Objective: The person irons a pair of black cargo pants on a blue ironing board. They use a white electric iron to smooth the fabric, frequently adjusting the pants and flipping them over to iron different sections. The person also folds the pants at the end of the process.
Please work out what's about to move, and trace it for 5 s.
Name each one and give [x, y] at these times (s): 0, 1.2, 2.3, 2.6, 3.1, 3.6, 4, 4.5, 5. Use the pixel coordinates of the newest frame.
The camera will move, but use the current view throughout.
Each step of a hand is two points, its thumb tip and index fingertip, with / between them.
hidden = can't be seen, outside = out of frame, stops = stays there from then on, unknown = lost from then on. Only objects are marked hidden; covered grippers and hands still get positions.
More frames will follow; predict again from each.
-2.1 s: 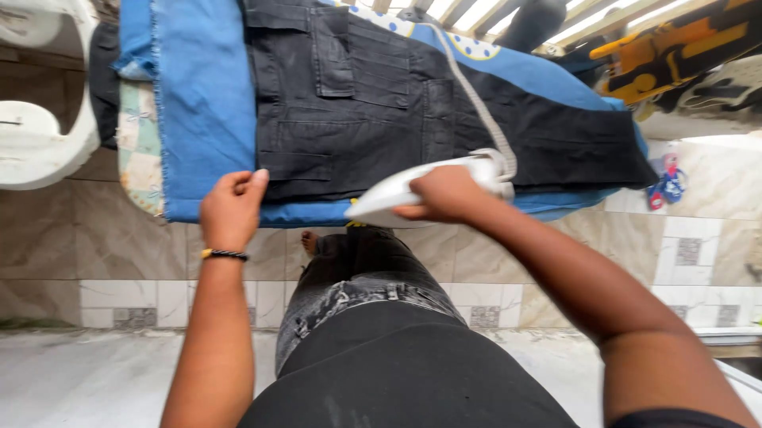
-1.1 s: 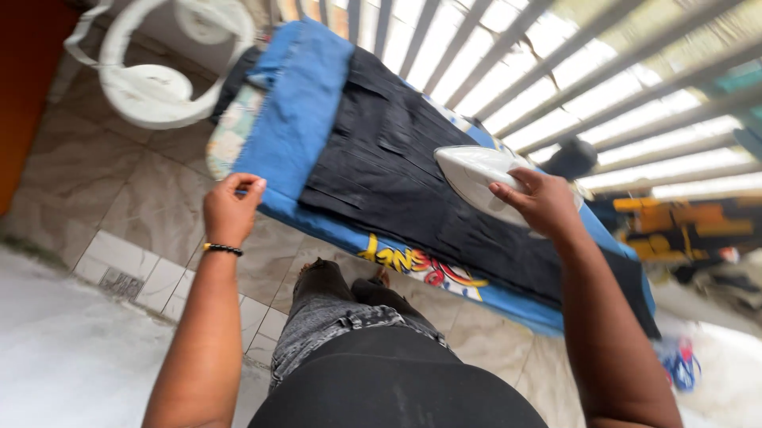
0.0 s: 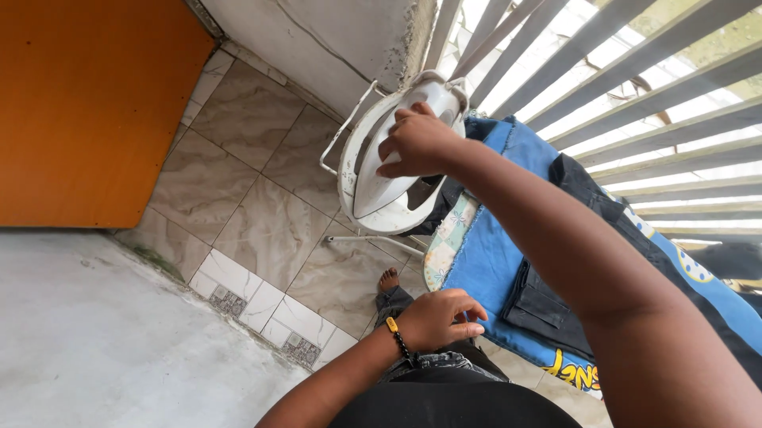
white electric iron: [405, 149] hidden [513, 219] stops
black cargo pants: [601, 226] [601, 226] [642, 358] outside [659, 312] [651, 305] [694, 342] [682, 344] [698, 384]
left hand: [481, 333]/[481, 320] [487, 342]/[525, 327] [604, 351]/[615, 348] outside [613, 210]/[620, 172] [470, 301]/[440, 295] [485, 320]/[470, 306] [452, 306]/[436, 288] [500, 356]/[493, 334]
right hand: [382, 176]/[390, 165] outside outside outside [750, 332]/outside [671, 322]/[684, 308] [566, 380]/[570, 354] [536, 376]/[541, 336] [561, 283]/[563, 272]

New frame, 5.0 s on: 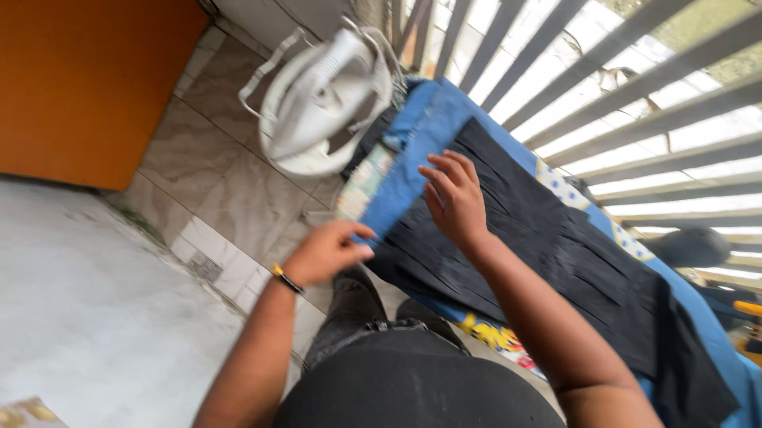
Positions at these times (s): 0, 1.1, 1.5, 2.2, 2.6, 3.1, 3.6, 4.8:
white electric iron: [319, 97] [626, 108] [593, 256] [505, 298] [468, 285] [475, 283] [493, 290] [479, 236]
left hand: [365, 252]/[367, 237] [345, 253]/[353, 241] [369, 217]/[359, 207] [387, 204]/[377, 205] [390, 206]/[380, 206] [384, 202]/[376, 203] [381, 204]/[372, 206] [415, 157]/[405, 157]
right hand: [426, 186]/[420, 170] [698, 118]/[708, 109] [611, 259]/[624, 238] [488, 298]/[511, 295] [458, 283]/[483, 287] [463, 290]/[490, 294] [492, 269]/[506, 291] [457, 223]/[477, 234]

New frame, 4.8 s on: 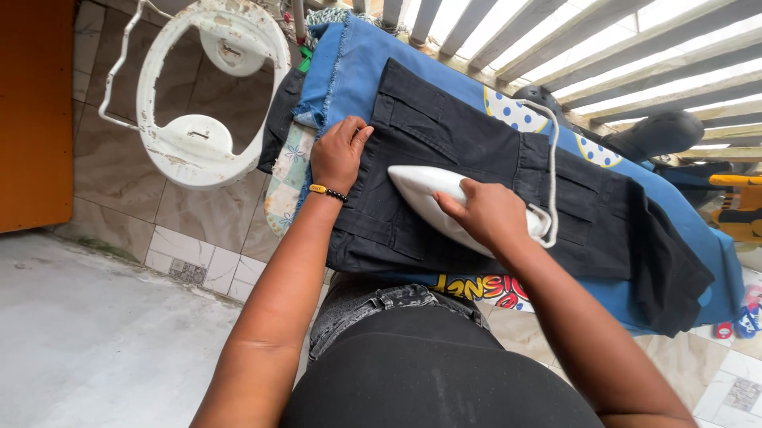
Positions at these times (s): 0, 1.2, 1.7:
left hand: [370, 124]/[359, 125] [335, 176]/[336, 169] [364, 183]/[354, 166]
right hand: [434, 191]/[463, 196] [424, 179]/[456, 184] [447, 179]/[471, 188]

